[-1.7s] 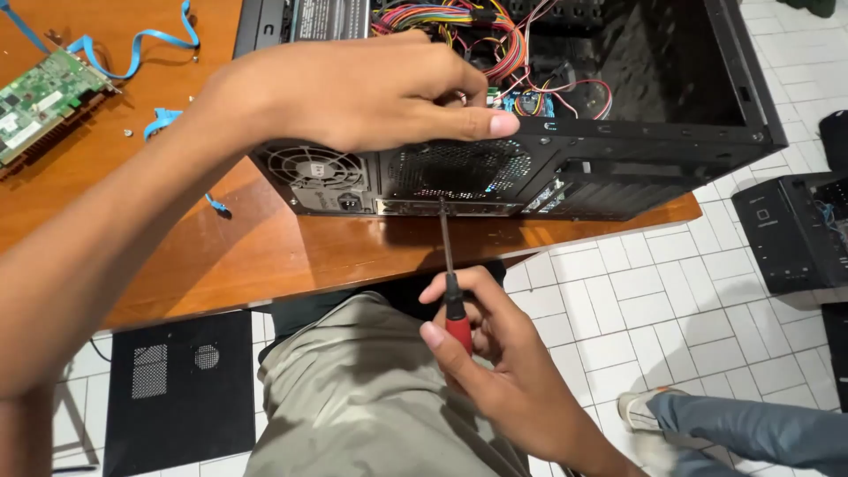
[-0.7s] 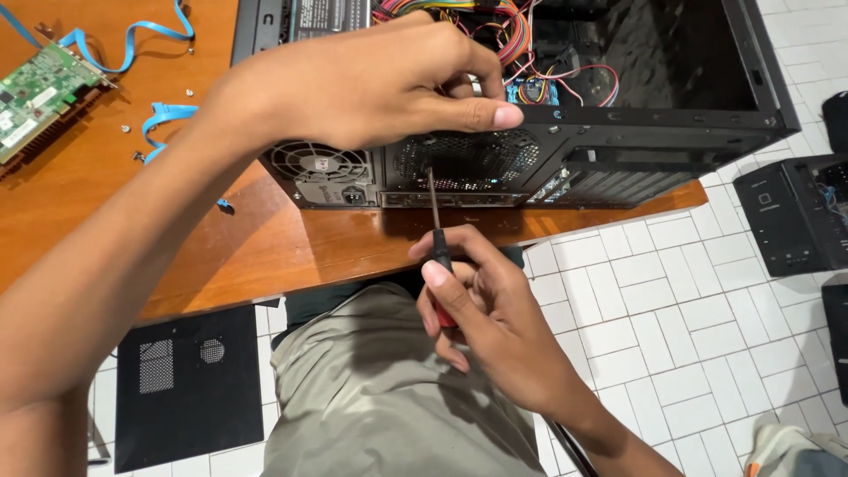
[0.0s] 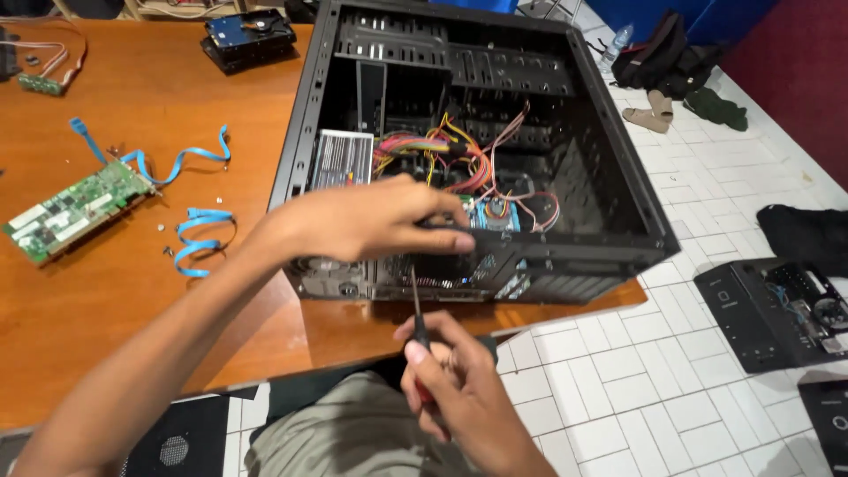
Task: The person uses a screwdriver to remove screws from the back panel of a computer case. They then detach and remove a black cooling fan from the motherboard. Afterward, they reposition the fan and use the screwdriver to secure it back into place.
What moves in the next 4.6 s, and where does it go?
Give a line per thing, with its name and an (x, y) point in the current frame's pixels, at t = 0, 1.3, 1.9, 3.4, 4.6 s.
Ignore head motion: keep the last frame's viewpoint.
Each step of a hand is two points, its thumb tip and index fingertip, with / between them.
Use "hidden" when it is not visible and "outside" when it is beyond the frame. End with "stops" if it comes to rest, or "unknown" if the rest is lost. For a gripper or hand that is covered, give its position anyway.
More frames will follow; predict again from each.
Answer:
left hand: (472, 245)/(467, 248) (476, 240)/(446, 250) (472, 243)/(447, 251) (469, 240)/(452, 249) (469, 247)/(419, 240)
right hand: (408, 348)/(399, 346) (400, 357)/(405, 370) (403, 339)/(407, 349) (408, 315)/(384, 331) (412, 316)/(415, 333)

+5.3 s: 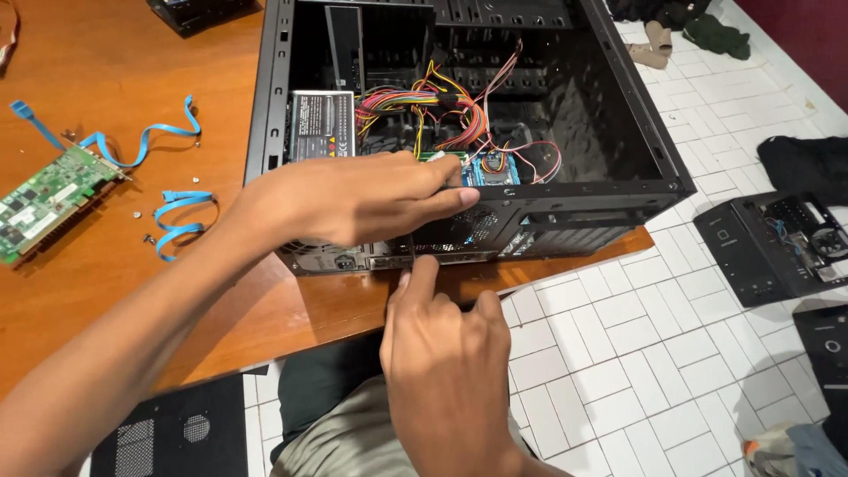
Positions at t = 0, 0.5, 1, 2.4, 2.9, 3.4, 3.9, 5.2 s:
red and black screwdriver: (415, 254) (426, 286) (436, 290) (444, 295) (435, 295) (438, 263) (425, 264) (434, 282)
left hand: (471, 202)/(415, 201) (479, 194)/(430, 196) (484, 193)/(438, 202) (477, 206)/(449, 199) (475, 205)/(446, 198) (472, 206)/(436, 201) (472, 205)/(433, 198) (476, 199)/(434, 191)
right hand: (406, 275)/(420, 273) (416, 242)/(410, 278) (424, 250)/(421, 279) (429, 259)/(434, 292) (421, 257)/(423, 292) (434, 256)/(435, 297) (421, 259)/(422, 298) (428, 240)/(409, 263)

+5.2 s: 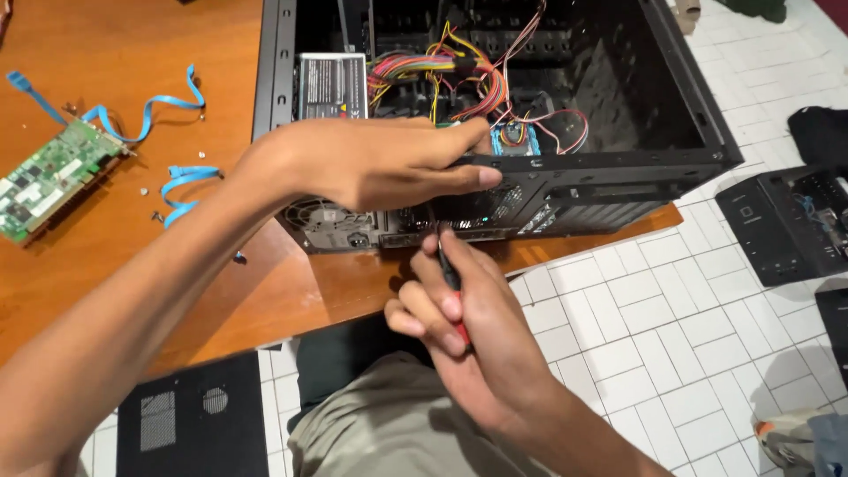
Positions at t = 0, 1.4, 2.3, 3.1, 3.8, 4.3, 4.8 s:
red and black screwdriver: (448, 272) (440, 261) hidden (439, 250) (429, 277) (452, 260) (455, 332)
left hand: (494, 180)/(447, 172) (486, 179)/(449, 170) (490, 188)/(453, 194) (500, 179)/(443, 172) (504, 178)/(450, 179) stops
right hand: (441, 226)/(421, 251) (430, 215)/(424, 230) (419, 225)/(424, 265) (420, 214)/(431, 249) (431, 217)/(406, 255) (442, 205)/(438, 240) (448, 220)/(445, 219)

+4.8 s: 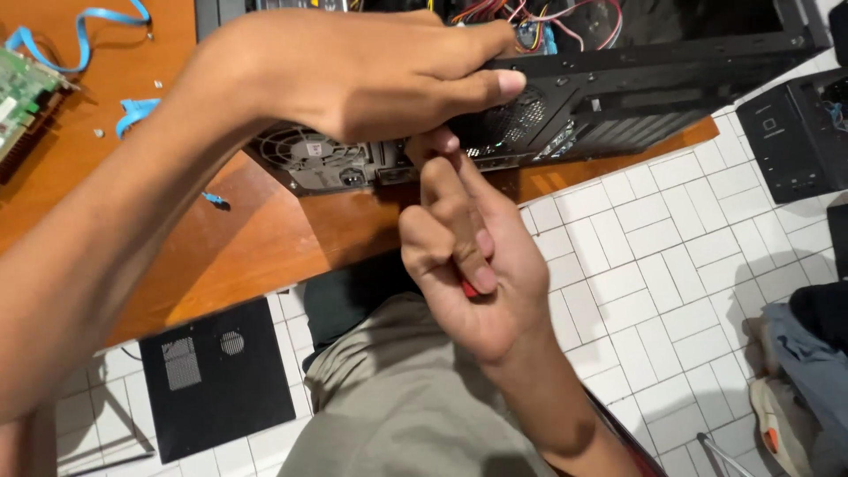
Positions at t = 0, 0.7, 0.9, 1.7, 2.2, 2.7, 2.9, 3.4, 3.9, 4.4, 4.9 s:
red and black screwdriver: (466, 281) (442, 221) (443, 229) (459, 234) (449, 258) (464, 223) (444, 253) (455, 218) (485, 284) (452, 240) (457, 209)
left hand: (520, 86)/(454, 91) (520, 96)/(438, 104) (527, 90)/(445, 102) (513, 91)/(456, 105) (520, 93)/(453, 107) (519, 91)/(457, 104) (512, 89)/(438, 103) (519, 86)/(452, 86) (498, 106)/(449, 106) (504, 102)/(440, 105) (521, 77)/(460, 91)
right hand: (454, 149)/(450, 147) (432, 161)/(407, 150) (426, 181)/(453, 226) (443, 158)/(450, 222) (442, 143)/(436, 202) (454, 148)/(434, 189) (440, 151)/(402, 189) (440, 142)/(429, 189) (443, 146)/(438, 166) (433, 152)/(406, 180) (433, 164)/(431, 177)

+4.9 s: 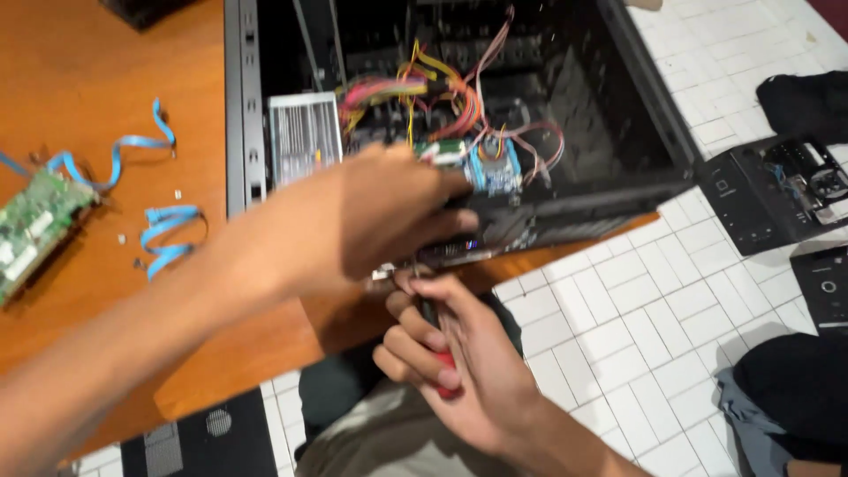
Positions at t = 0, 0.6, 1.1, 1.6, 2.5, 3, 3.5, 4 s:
red and black screwdriver: (431, 318) (433, 318) (439, 326) (435, 353) (449, 343) (454, 346) (452, 343) (443, 350)
black cooling fan: hidden (423, 194) (434, 176) (439, 176) (441, 194) (438, 186) (436, 190) (440, 211)
left hand: (474, 216)/(429, 221) (470, 207)/(430, 223) (422, 163)/(490, 188) (442, 151)/(470, 200) (453, 188)/(412, 205) (452, 188)/(401, 194) (450, 190)/(400, 199) (348, 239)/(418, 221)
right hand: (410, 281)/(408, 294) (425, 287)/(406, 287) (421, 305)/(408, 322) (425, 348)/(416, 356) (438, 344)/(432, 357) (442, 339)/(441, 349) (438, 339)/(439, 346) (430, 343)/(432, 344)

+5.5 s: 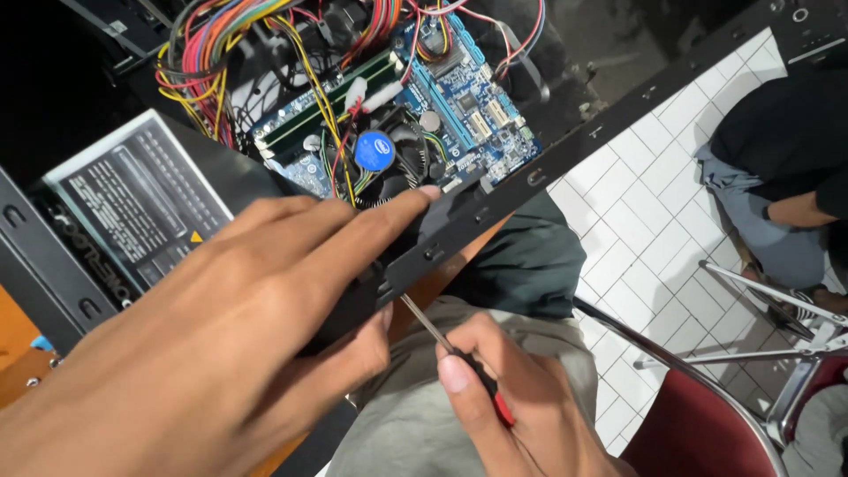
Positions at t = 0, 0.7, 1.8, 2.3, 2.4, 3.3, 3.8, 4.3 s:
red and black screwdriver: (464, 360) (454, 368) (476, 348) (482, 349) (476, 351) (465, 371) (464, 367) (469, 341)
black cooling fan: (411, 233) (376, 253) (398, 268) (392, 268) (389, 270) (409, 249) (411, 243) (403, 234)
left hand: (398, 319)/(428, 193) (405, 309)/(429, 199) (399, 339)/(425, 211) (382, 342)/(417, 219) (382, 342)/(418, 216) (395, 316)/(436, 204) (393, 320)/(431, 196) (392, 315)/(423, 214)
right hand: (451, 363)/(446, 381) (455, 379)/(447, 381) (468, 355)/(477, 387) (467, 358)/(476, 384) (465, 359)/(476, 386) (454, 338)/(462, 392) (447, 339)/(469, 388) (448, 337)/(429, 357)

